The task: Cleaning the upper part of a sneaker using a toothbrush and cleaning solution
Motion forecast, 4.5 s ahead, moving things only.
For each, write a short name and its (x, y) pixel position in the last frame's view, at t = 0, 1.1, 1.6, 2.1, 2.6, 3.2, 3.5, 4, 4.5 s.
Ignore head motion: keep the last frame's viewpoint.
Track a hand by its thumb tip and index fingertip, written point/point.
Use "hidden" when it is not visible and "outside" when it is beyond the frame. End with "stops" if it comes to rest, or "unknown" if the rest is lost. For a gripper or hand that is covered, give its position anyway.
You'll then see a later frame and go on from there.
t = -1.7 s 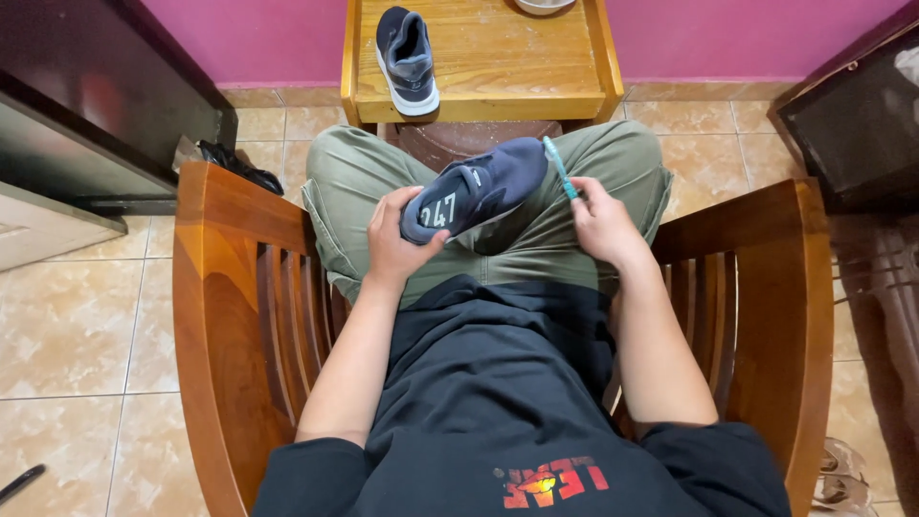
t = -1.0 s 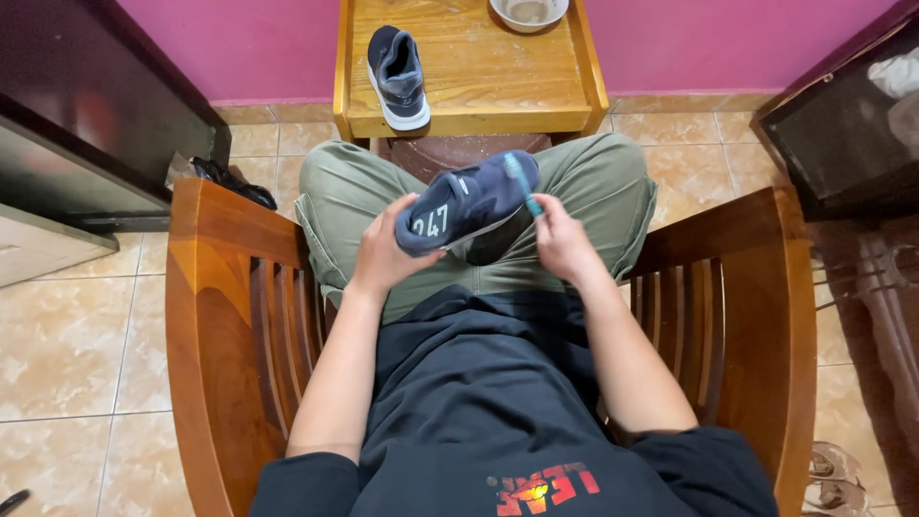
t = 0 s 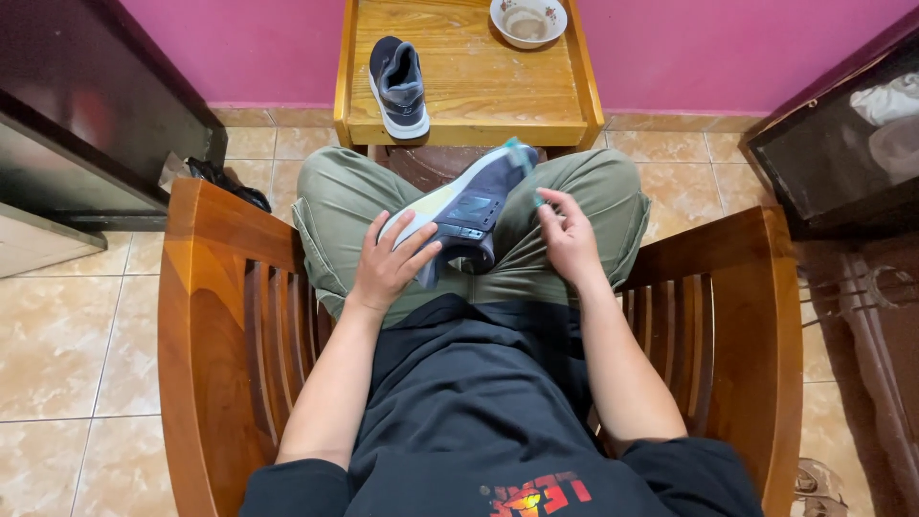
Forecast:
navy sneaker with white sole: (462, 205) (459, 201) (455, 201) (456, 204) (454, 209) (484, 230) (481, 231) (490, 222) (478, 242)
teal toothbrush: (531, 185) (530, 194) (498, 218) (497, 224) (494, 215) (592, 177) (552, 163) (537, 243) (532, 257)
left hand: (425, 268)/(446, 242) (419, 249)/(431, 223) (421, 248)/(430, 216) (422, 248)/(430, 215) (426, 249)/(429, 211) (445, 268)/(460, 267) (436, 246)/(456, 237) (436, 245)/(460, 237) (425, 269)/(448, 267)
right hand: (546, 208)/(538, 189) (537, 219)/(538, 196) (517, 235)/(511, 223) (509, 242)/(504, 226) (508, 236)/(504, 220) (584, 217)/(584, 197) (558, 194)/(552, 182) (565, 275)/(550, 249) (559, 286)/(550, 272)

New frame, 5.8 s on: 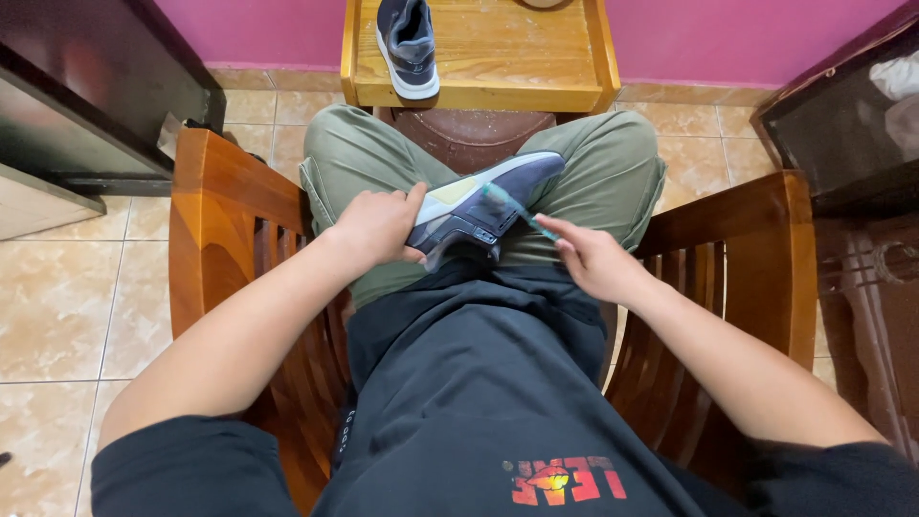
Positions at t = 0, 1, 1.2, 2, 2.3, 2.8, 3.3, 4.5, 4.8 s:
teal toothbrush: (527, 215) (496, 234) (554, 190) (512, 228) (522, 227) (526, 222) (506, 241) (540, 220) (532, 231)
right hand: (564, 248)/(537, 220) (544, 265)/(519, 240) (584, 228)/(567, 201) (558, 253)/(533, 239) (561, 248)/(540, 232) (565, 249)/(543, 229) (545, 258)/(525, 241) (576, 246)/(571, 246) (572, 252)/(567, 257)

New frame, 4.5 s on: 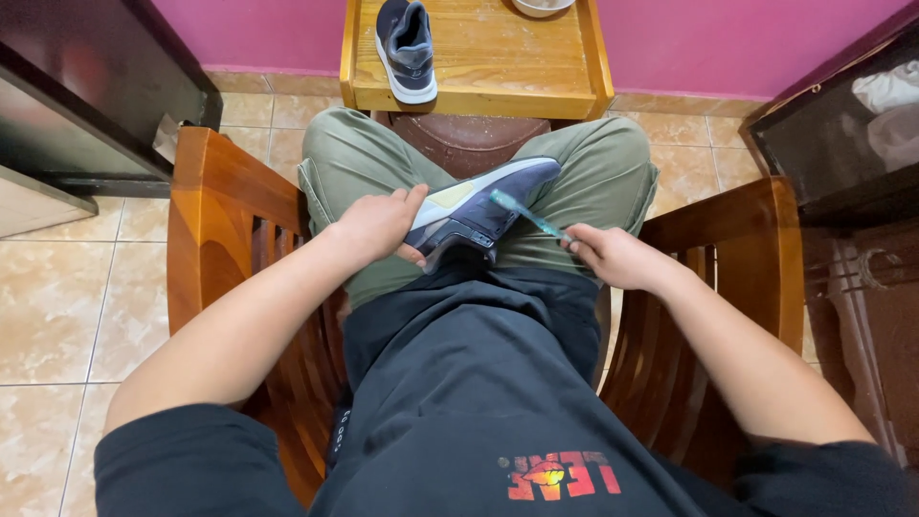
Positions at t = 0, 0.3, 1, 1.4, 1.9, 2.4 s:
teal toothbrush: (537, 221) (529, 233) (519, 234) (520, 224) (532, 214) (562, 182)
right hand: (572, 246)/(567, 247) (567, 253)/(563, 259) (563, 250)/(552, 242) (557, 246)/(545, 226) (564, 236)/(554, 222) (598, 216)/(592, 203)

